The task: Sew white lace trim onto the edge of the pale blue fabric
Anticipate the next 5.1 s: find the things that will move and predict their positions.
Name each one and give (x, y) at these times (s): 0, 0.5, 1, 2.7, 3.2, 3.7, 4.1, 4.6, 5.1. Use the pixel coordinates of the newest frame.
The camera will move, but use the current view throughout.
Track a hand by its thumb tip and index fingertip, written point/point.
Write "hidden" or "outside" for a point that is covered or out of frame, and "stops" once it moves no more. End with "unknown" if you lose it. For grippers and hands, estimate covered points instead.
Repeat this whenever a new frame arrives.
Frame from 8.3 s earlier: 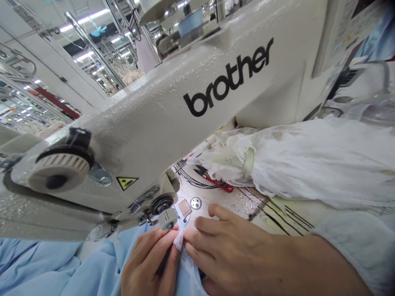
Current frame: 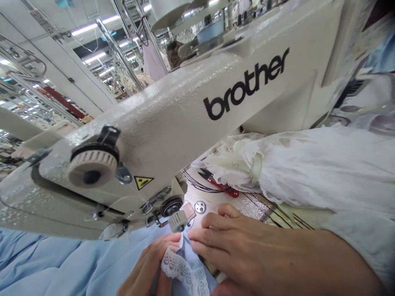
white lace trim strip: (178, 266) (178, 267) (187, 275) (174, 282) (176, 272) (176, 261) (177, 266) (180, 260) (174, 260)
right hand: outside/(197, 256) outside/(193, 266) outside/(204, 261) outside/(198, 257) outside/(194, 252) outside/(195, 249) outside/(198, 250) (203, 292)/(196, 244) (205, 295)/(199, 249)

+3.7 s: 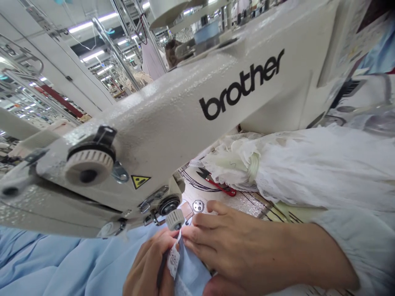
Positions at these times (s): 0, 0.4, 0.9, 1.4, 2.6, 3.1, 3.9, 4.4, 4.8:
white lace trim strip: (174, 259) (174, 264) (178, 258) (172, 258) (178, 251) (177, 258) (182, 258) stops
pale blue fabric: (93, 265) (86, 269) (86, 267) (91, 262) (91, 265) (105, 258) (98, 264) (95, 262) (95, 264)
left hand: (172, 255)/(177, 234) (169, 258)/(175, 247) (169, 255)/(178, 237) (163, 255)/(174, 242) (168, 247)/(176, 234) unknown
right hand: outside/(193, 247) outside/(195, 248) (200, 289)/(194, 242) (202, 291)/(196, 248) (197, 279)/(195, 237) (209, 295)/(207, 259) outside/(203, 259) outside/(204, 258) outside/(202, 256)

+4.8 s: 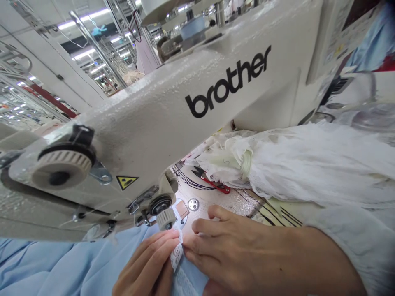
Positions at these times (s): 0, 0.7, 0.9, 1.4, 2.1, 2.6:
pale blue fabric: (86, 267) (80, 269) (81, 269) (99, 263) (81, 274) (82, 270)
left hand: (165, 255)/(178, 244) (164, 253)/(174, 244) (166, 253)/(176, 243) (157, 241)/(159, 231) (166, 245)/(172, 233) (165, 252)/(174, 242)
right hand: outside/(197, 254) (200, 293)/(196, 247) (200, 294)/(196, 248) (201, 293)/(199, 253) (199, 293)/(191, 250) (199, 293)/(194, 246)

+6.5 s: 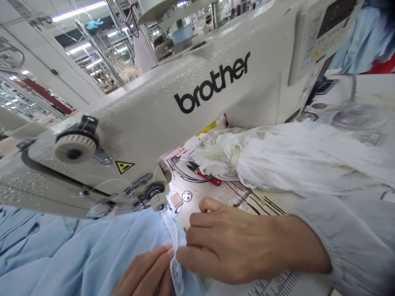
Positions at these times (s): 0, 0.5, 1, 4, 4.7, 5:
white lace trim strip: (175, 251) (172, 258) (169, 265) (157, 250) (155, 236) (162, 250)
pale blue fabric: (86, 253) (68, 270) (57, 277) (82, 255) stops
right hand: (190, 250)/(195, 257) outside/(206, 286) (179, 289)/(178, 288) (191, 243)/(179, 240) (193, 243)/(181, 239) (193, 240)/(181, 242)

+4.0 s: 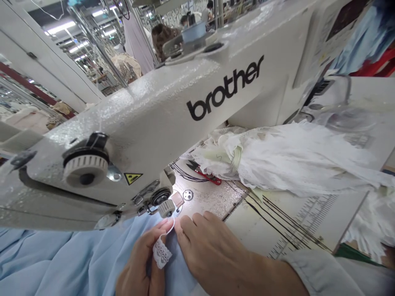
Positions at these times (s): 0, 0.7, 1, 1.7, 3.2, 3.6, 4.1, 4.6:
white lace trim strip: (162, 249) (159, 236) (167, 249) (156, 244) (156, 238) (162, 239) (170, 244) (165, 231)
left hand: (158, 243)/(163, 228) (158, 232)/(160, 219) (162, 248)/(168, 232) (155, 244)/(159, 229) (157, 236)/(161, 226) (160, 241)/(165, 227) (165, 248)/(173, 233) (164, 237)/(171, 224)

